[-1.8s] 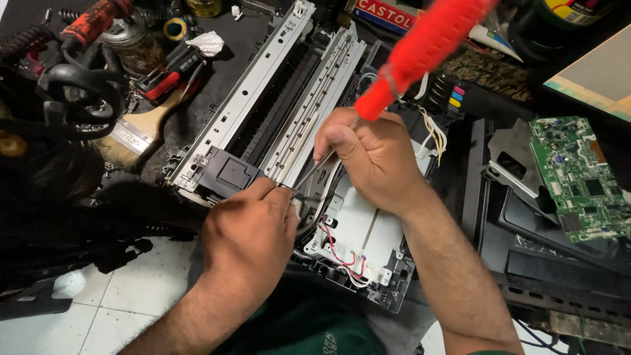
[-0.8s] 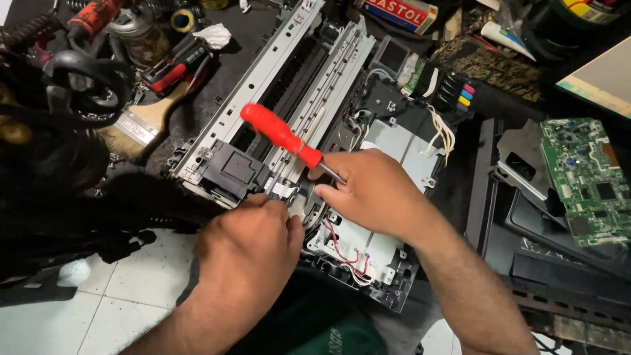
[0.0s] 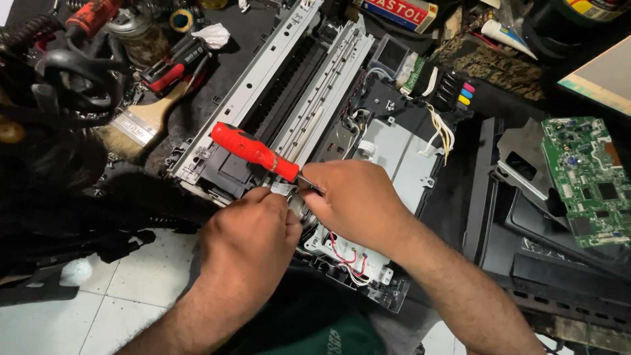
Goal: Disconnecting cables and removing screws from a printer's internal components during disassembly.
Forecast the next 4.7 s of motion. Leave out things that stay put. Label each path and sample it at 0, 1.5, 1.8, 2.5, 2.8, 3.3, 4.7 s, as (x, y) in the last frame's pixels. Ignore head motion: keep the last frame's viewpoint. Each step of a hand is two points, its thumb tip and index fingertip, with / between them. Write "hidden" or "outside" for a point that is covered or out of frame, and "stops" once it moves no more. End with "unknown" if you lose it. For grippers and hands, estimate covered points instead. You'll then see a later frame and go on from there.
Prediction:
red-handled screwdriver: (283, 168) (363, 78) (341, 75) (345, 87) (293, 183) (292, 186) (262, 187)
right hand: (312, 193)/(330, 197) (361, 111)/(312, 141) (339, 110)/(299, 145) (302, 156)/(298, 167) (311, 189)/(291, 182) (311, 189)/(322, 198) (307, 194)/(316, 191)

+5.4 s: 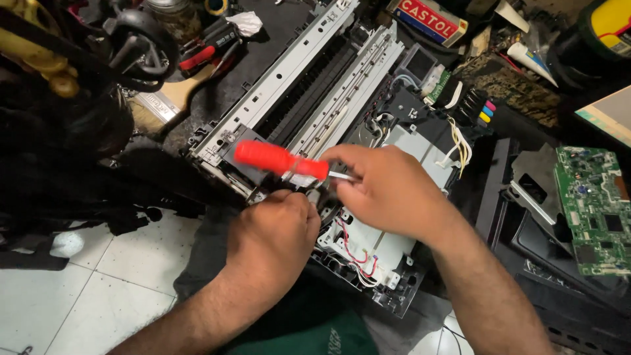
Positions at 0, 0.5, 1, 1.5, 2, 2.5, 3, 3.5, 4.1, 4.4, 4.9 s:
red-handled screwdriver: (311, 168) (309, 157) (300, 156) (299, 155) (303, 158) (298, 160) (295, 161) (509, 116) (493, 200) (489, 220) (453, 203)
left hand: (305, 212)/(299, 221) (306, 215)/(302, 222) (309, 212)/(292, 226) (311, 216)/(288, 234) (306, 221)/(294, 196) (300, 218)/(298, 204) (305, 220)/(302, 197) (251, 204)/(250, 171) (205, 189)/(226, 141) (201, 240)/(155, 186) (234, 82)/(239, 64)
right hand: (342, 185)/(325, 180) (323, 185)/(348, 197) (323, 184)/(340, 193) (324, 189)/(325, 195) (322, 187)/(320, 190) (320, 193)/(324, 194) (320, 195)/(321, 205) (482, 158)/(459, 148) (552, 310)/(556, 295) (474, 258)/(505, 222) (454, 235)/(461, 208)

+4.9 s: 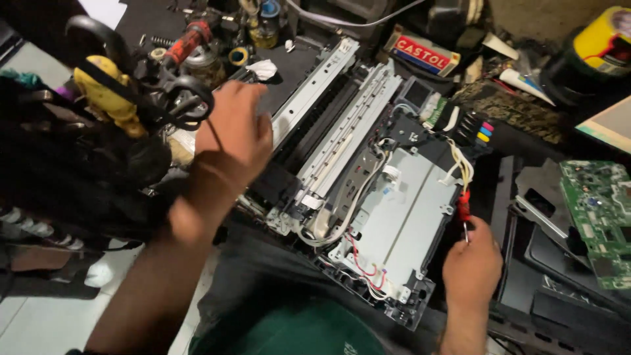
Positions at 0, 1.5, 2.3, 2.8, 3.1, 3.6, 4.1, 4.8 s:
black and red folding multi-bit screwdriver: hidden (357, 85) (482, 295) (416, 206) (381, 170) (368, 196) (353, 192) (334, 203)
left hand: (260, 112)/(264, 97) (326, 120)/(346, 112) (420, 294)/(415, 290) (350, 173)/(350, 186) (349, 150)/(351, 165) (308, 191)/(312, 152) (290, 220)/(309, 163) (281, 180)/(301, 185)
right hand: (469, 246)/(473, 219) (541, 246)/(585, 203) (494, 284)/(497, 262) (397, 223)/(366, 197) (373, 192)/(381, 212) (361, 207)/(391, 224) (353, 210)/(378, 222) (388, 219)/(349, 207)

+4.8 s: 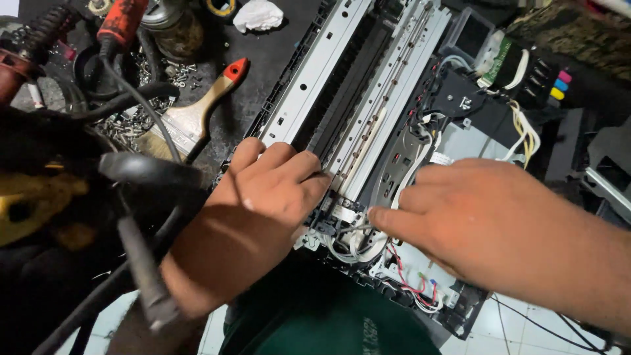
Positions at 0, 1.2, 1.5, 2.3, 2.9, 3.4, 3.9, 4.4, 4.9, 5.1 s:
black and red folding multi-bit screwdriver: (370, 226) (355, 217) (351, 214) (416, 236) (415, 231) (424, 224) (361, 218) (355, 211) (465, 130) (442, 100)
left hand: (298, 195)/(322, 196) (290, 188)/(301, 185) (286, 195)/(321, 168) (318, 236)/(326, 223) (299, 234)/(308, 224) (308, 210)/(327, 186) (277, 197)/(309, 166) (292, 176)/(313, 170) (287, 190)/(315, 169) (280, 197)/(314, 170)
right hand: (436, 234)/(386, 220) (402, 213)/(369, 212) (382, 214)/(369, 216) (371, 235)/(361, 219) (376, 243)/(350, 239) (388, 233)/(384, 226) (354, 223)/(401, 224) (351, 215)/(397, 212) (395, 228)/(390, 233) (345, 209)/(377, 203)

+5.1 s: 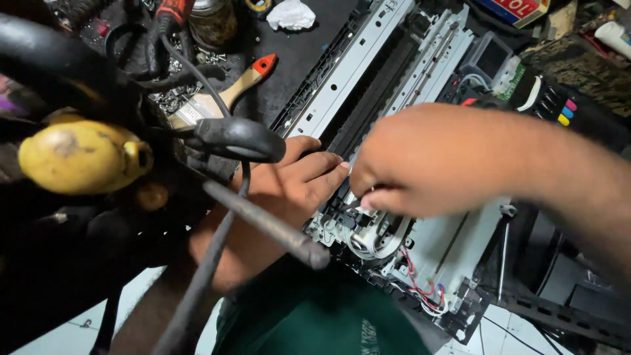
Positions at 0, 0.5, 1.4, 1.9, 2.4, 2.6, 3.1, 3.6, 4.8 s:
black and red folding multi-bit screwdriver: (478, 105) (477, 105) (525, 147) (550, 168) (550, 163) (546, 158) (543, 170) (555, 189) (497, 139)
left hand: (304, 187)/(342, 162) (315, 181)/(323, 187) (296, 175)/(314, 188) (318, 187)/(335, 173) (315, 174)/(342, 173) (315, 180)/(347, 169) (314, 172)/(346, 166) (313, 162)/(316, 172) (321, 182)/(335, 178)
right hand: (371, 202)/(403, 199) (395, 203)/(411, 206) (363, 193)/(403, 175) (434, 237)/(405, 222) (438, 234)/(400, 213) (448, 227)/(400, 210) (440, 219)/(400, 214) (412, 202)/(403, 215) (396, 217)/(399, 217)

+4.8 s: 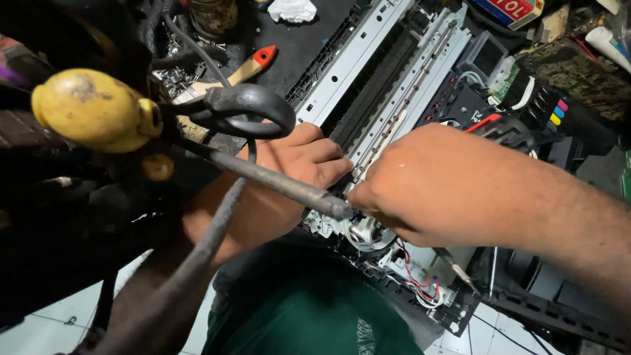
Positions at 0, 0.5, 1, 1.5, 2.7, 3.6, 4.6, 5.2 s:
black and red folding multi-bit screwdriver: (498, 133) (507, 121) (477, 91) (438, 171) outside (626, 221) (625, 226) (511, 206)
left hand: (325, 173)/(338, 169) (265, 197)/(265, 170) (311, 168)/(329, 179) (314, 175)/(323, 179) (566, 287)/(572, 277) (539, 256)/(553, 208) (518, 219)/(503, 226) (391, 178)/(386, 184)
right hand: (398, 208)/(400, 209) (402, 199)/(410, 203) (377, 186)/(387, 189) (364, 189)/(387, 185) outside outside/(625, 121) (576, 225)/outside (468, 192)/(439, 167)

